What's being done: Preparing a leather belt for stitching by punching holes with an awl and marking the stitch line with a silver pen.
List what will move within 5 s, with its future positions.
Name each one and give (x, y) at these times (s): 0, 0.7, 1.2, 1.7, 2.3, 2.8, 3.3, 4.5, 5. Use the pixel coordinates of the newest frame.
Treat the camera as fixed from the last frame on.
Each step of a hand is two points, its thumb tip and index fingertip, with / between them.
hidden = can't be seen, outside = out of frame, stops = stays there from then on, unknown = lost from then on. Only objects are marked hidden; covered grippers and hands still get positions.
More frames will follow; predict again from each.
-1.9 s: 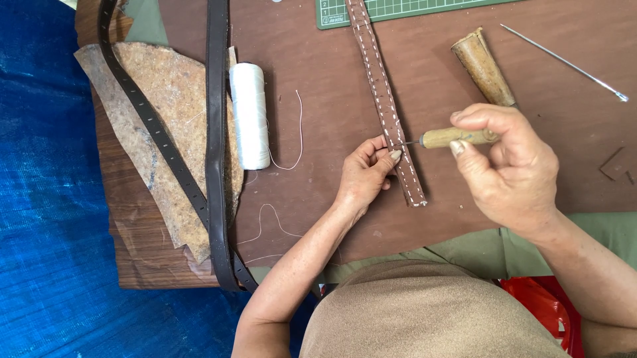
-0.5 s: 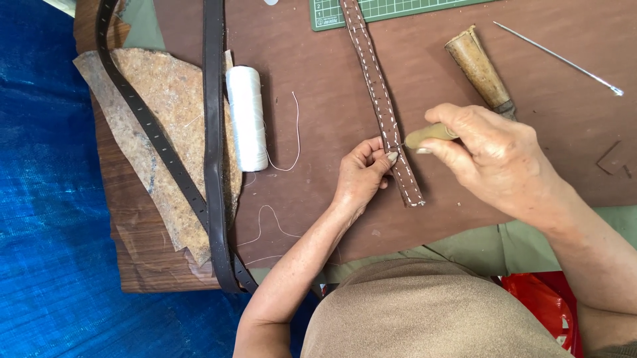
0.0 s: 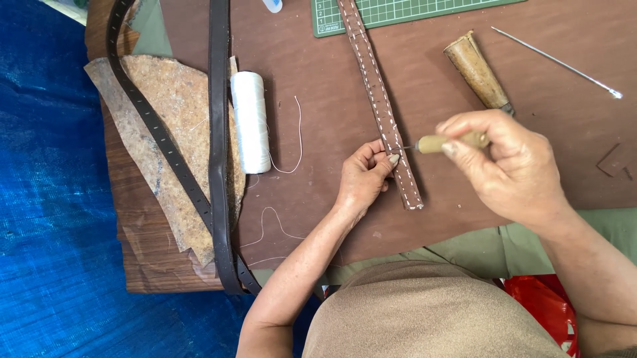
wooden-handled awl: (436, 144) (432, 123) (425, 127) (423, 123) (439, 94) (469, 62) (442, 84) (366, 100) (360, 100)
brown leather belt with white stitching: (374, 87) (374, 87) (374, 89) (374, 88) (372, 86) (371, 83) (372, 84) (331, 108) (333, 112)
wooden-handled chisel: (501, 103) (501, 103) (501, 103) (501, 103) (501, 103) (501, 103) (521, 95) (553, 85) (553, 85)
left hand: (395, 156)/(395, 144) (395, 157)/(392, 143) (394, 157)/(392, 143) (396, 157)/(390, 144) (396, 157)/(389, 142) (395, 167)/(378, 144) (394, 172)/(374, 144) (310, 231)/(311, 198) (310, 231)/(308, 199)
right hand: (446, 146)/(447, 135) (440, 118)/(453, 106) (429, 121)/(442, 109) (428, 118)/(439, 103) (466, 81)/(477, 71) (508, 55)/(519, 60) (446, 94)/(456, 86) unknown

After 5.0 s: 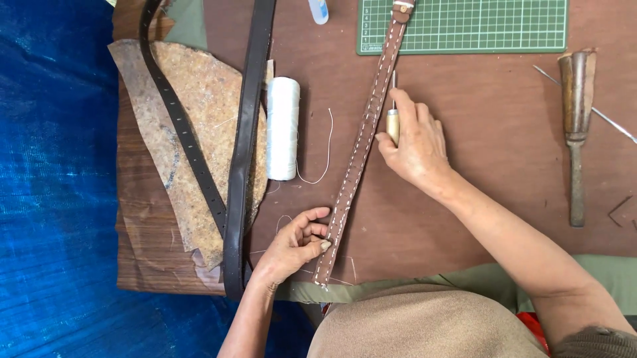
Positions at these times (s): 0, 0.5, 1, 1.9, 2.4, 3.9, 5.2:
wooden-handled awl: (393, 121) (482, 34) (496, 63) (522, 116) stops
brown leather belt with white stitching: (367, 129) (366, 132) (365, 129) (475, 188) (505, 192) (496, 196) (503, 189)
wooden-handled chisel: (575, 135) (575, 135) (575, 135) (575, 135) (575, 135) (619, 135) (634, 125)
left hand: (326, 245)/(327, 211) (326, 245)/(328, 213) (323, 246)/(327, 212) (318, 233)/(337, 202) (336, 208)/(350, 182) (390, 248)/(392, 240) (362, 218)/(359, 204)
right hand: (383, 139)/(395, 89) (470, 39)/(484, 9) (391, 5)/outside (588, 144)/(613, 143) (623, 173)/outside (616, 187)/outside outside

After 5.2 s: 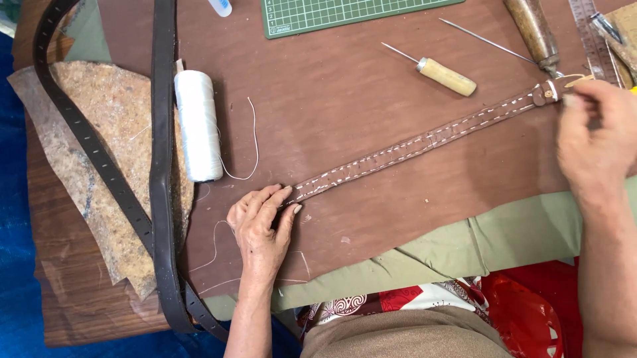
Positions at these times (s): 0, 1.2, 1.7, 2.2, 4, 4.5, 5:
brown leather belt with white stitching: (428, 141) (415, 142) (403, 145) (424, 138) (401, 141) (398, 149) (404, 142)
left hand: (296, 205)/(289, 190) (289, 200)/(272, 181) (270, 196)/(269, 180) (272, 199)/(266, 182) (253, 193)/(246, 181) (245, 204)/(240, 191) (385, 254)/(372, 217)

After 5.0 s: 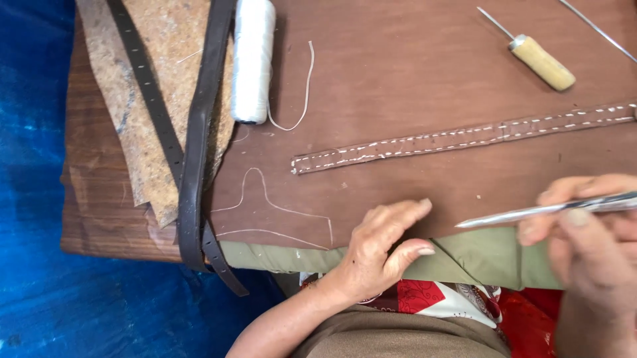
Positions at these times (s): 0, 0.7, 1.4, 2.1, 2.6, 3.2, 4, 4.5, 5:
brown leather belt with white stitching: (478, 135) (478, 135) (480, 136) (466, 135) stops
silver marking pen: (562, 208) (517, 220) (424, 118) (401, 136) (400, 138) stops
left hand: (430, 250)/(424, 209) (422, 232)/(424, 229) (337, 164)/(331, 154) (332, 161)/(326, 147) stops
right hand: (573, 212)/(584, 190) (459, 230)/(451, 224) (376, 137)/(380, 137) (359, 142)/(365, 146) stops

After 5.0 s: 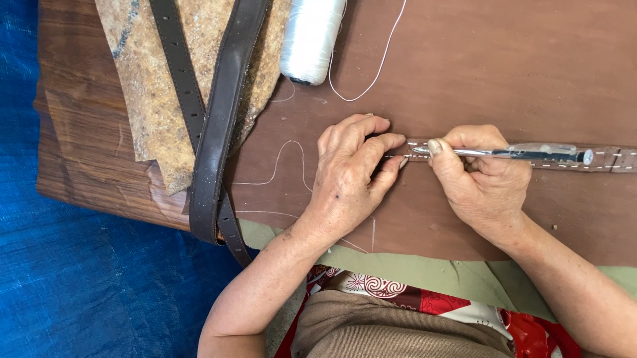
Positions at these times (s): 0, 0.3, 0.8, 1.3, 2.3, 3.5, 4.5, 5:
brown leather belt with white stitching: (577, 164) (577, 165) (578, 164) (587, 158) (584, 157) (585, 156) (612, 162) (600, 157)
silver marking pen: (499, 153) (498, 154) (500, 154) (495, 156) (493, 160) (502, 156) (529, 157) (524, 161)
left hand: (399, 157)/(398, 137) (399, 157)/(397, 138) (398, 157)/(397, 138) (398, 156)/(398, 137) (399, 157)/(398, 138) (399, 156)/(398, 138) (417, 163)/(429, 138) (419, 163)/(427, 145)
right hand: (439, 141)/(445, 147) (438, 142)/(445, 148) (438, 140)/(446, 147) (435, 142)/(442, 148) (433, 144)/(440, 151) (441, 140)/(448, 147) (465, 135)/(482, 142) (462, 135)/(477, 146)

